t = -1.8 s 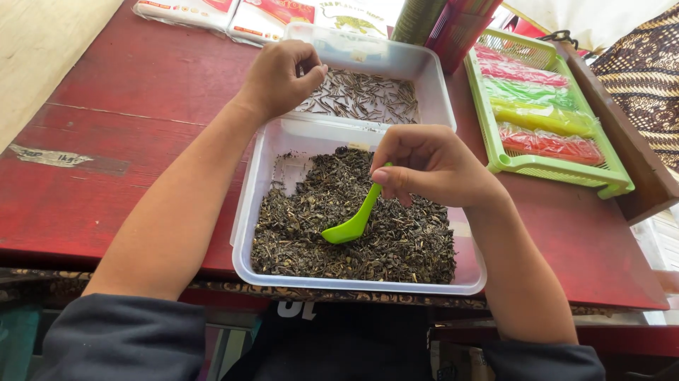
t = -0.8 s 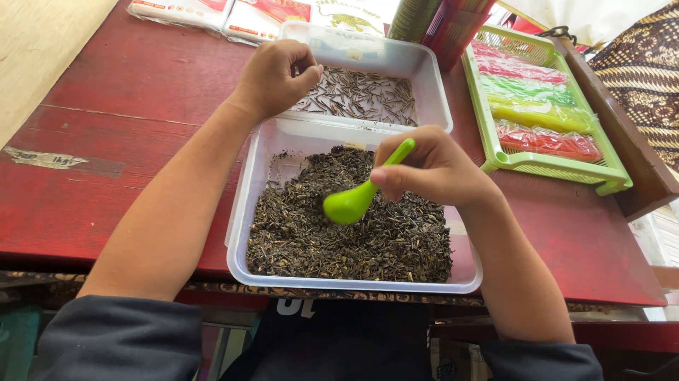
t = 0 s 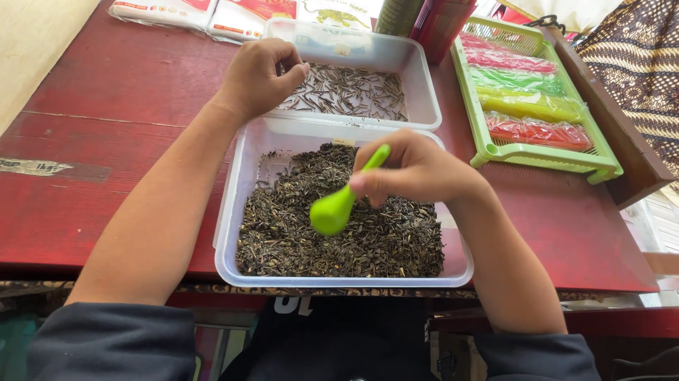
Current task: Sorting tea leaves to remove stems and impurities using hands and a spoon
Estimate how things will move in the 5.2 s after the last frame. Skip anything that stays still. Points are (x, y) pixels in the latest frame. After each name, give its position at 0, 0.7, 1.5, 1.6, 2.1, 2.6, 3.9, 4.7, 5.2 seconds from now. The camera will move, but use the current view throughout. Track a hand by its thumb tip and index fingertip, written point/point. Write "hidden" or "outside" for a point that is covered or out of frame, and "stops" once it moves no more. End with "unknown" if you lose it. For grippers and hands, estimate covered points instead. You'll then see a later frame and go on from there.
green plastic spoon: (342, 202) (343, 193) (341, 181) (348, 173) (343, 197) (340, 200) (358, 192) (400, 149) (437, 192)
left hand: (305, 68)/(292, 78) (305, 69)/(290, 79) (305, 71)/(291, 79) (304, 70)/(290, 79) (305, 71)/(291, 79) (305, 71)/(291, 79) (306, 70)/(292, 80) (306, 72)/(293, 83) (333, 81)/(325, 86)
right hand: (351, 185)/(356, 196) (350, 173)/(365, 188) (343, 169)/(358, 183) (350, 156)/(370, 174) (345, 183)/(365, 194) (347, 185)/(359, 196) (356, 177)/(389, 190) (422, 149)/(412, 139) (461, 172)/(448, 185)

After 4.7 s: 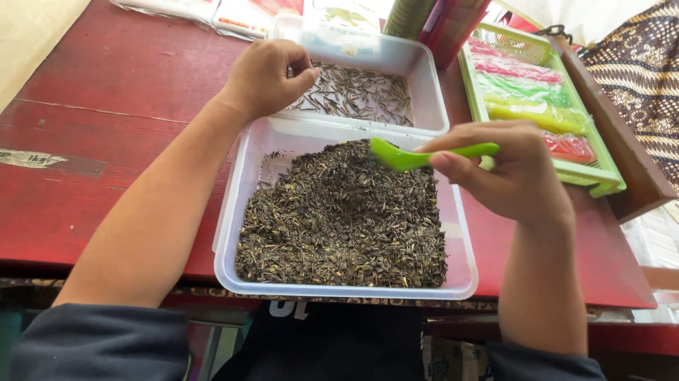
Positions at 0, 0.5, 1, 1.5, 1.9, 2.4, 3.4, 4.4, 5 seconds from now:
green plastic spoon: (412, 160) (448, 206) (446, 210) (430, 207) (423, 205) (419, 195) (418, 177) (419, 164) (411, 165)
left hand: (315, 73)/(300, 84) (343, 85)/(335, 90) (363, 229)/(375, 222) (361, 232)/(382, 224) (361, 230)/(379, 223) (379, 207)/(393, 204) (377, 208)/(390, 208) (389, 185)/(388, 185) (384, 171)/(381, 174)
right hand: (435, 161)/(424, 150) (475, 187)/(460, 199) (458, 196)/(462, 208) (443, 194)/(445, 206) (438, 191)/(437, 202) (438, 174)/(432, 188) (442, 157)/(430, 165) (447, 144)/(433, 149) (439, 146)/(424, 151)

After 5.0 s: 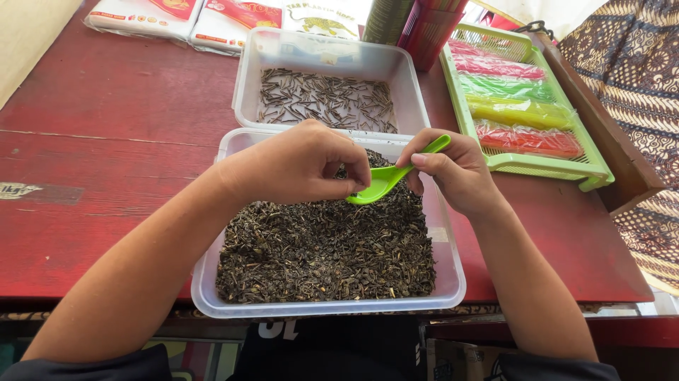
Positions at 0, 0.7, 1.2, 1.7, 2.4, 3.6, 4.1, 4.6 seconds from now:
green plastic spoon: (389, 178) (387, 149) (394, 146) (388, 159) (385, 155) (382, 161) (403, 135) (409, 132)
left hand: (359, 187)/(356, 191) (358, 190)/(355, 194) (358, 169)/(360, 172) (355, 169)/(359, 170) (302, 177)/(306, 179) (341, 169)/(335, 168) (342, 159)/(342, 144) (334, 154)/(318, 154)
right hand: (415, 157)/(401, 162) (410, 156)/(396, 154) (421, 144)/(405, 140) (418, 146)/(399, 146) (423, 140)/(402, 141) (414, 146)/(395, 147) (446, 116)/(424, 119) (454, 113)/(431, 118)

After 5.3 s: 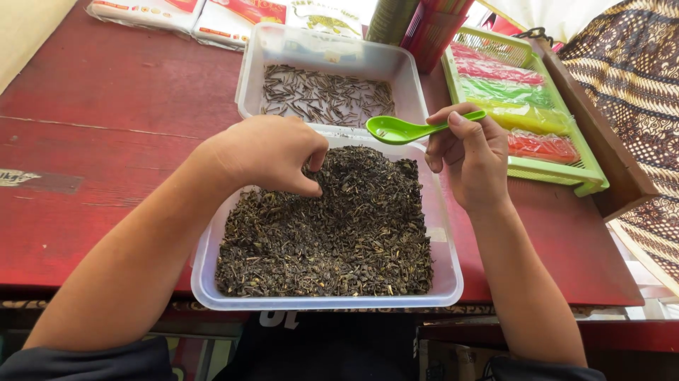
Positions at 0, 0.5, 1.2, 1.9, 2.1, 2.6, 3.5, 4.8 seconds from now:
green plastic spoon: (412, 130) (409, 132) (403, 137) (401, 143) (387, 157) (403, 140) stops
left hand: (318, 187)/(311, 172) (305, 176)/(308, 171) (314, 159)/(309, 157) (309, 174)/(300, 172) (325, 167)/(315, 166) (327, 189)/(343, 143) (310, 202)/(329, 162) (302, 222)/(310, 203)
right hand: (455, 114)/(434, 117) (453, 117)/(431, 120) (444, 121)/(423, 124) (437, 124)/(417, 129) (417, 139)/(402, 146) (439, 126)/(421, 130) stops

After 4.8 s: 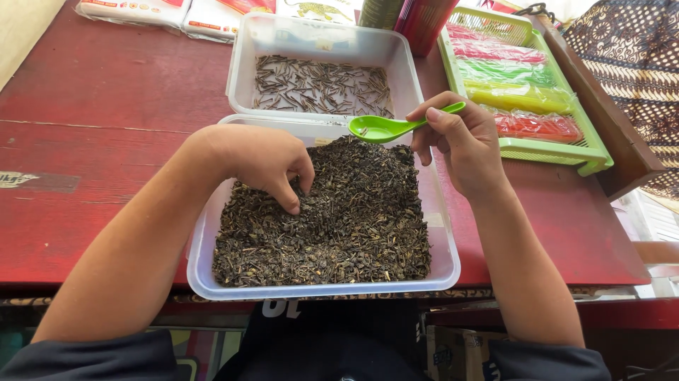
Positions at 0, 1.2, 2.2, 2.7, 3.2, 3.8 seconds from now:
green plastic spoon: (396, 127) (394, 133) (389, 138) (388, 139) (390, 136) (401, 128)
left hand: (297, 212)/(306, 192) (299, 203)/(305, 187) (316, 192)/(317, 189) (306, 192)/(302, 197) (305, 180)/(299, 185) (309, 188)/(333, 179)
right hand: (432, 109)/(414, 116) (429, 114)/(412, 121) (422, 117)/(406, 124) (421, 117)/(405, 127) (425, 113)/(408, 122) (439, 106)/(419, 113)

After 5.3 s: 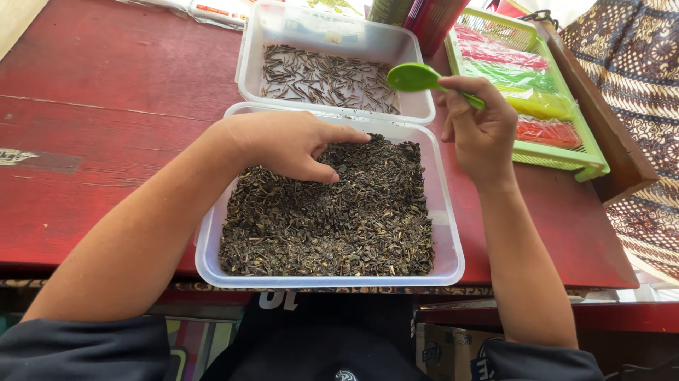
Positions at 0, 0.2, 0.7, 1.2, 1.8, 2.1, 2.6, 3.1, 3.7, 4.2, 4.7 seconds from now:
green plastic spoon: (430, 80) (412, 103) (421, 135) (365, 162) (401, 128) (370, 145) (353, 189) (362, 199) (389, 182) (353, 187) (372, 154)
left hand: (329, 175)/(356, 139) (330, 173)/(340, 165) (332, 170)/(307, 178) (338, 141)/(358, 128) (332, 157)/(326, 179) (333, 170)/(314, 186) (339, 132)/(325, 143) (329, 134)/(324, 144) (328, 167)/(313, 174) (340, 152)/(326, 159) (324, 166)/(319, 174)
right hand: (449, 91)/(440, 79) (437, 105)/(427, 99) (430, 126)/(432, 134) (380, 174)/(367, 172) (417, 132)/(406, 132) (383, 162)/(374, 148) (377, 202)/(360, 201) (383, 217)/(368, 212) (431, 168)/(410, 174) (368, 182)/(362, 185) (391, 163)/(380, 156)

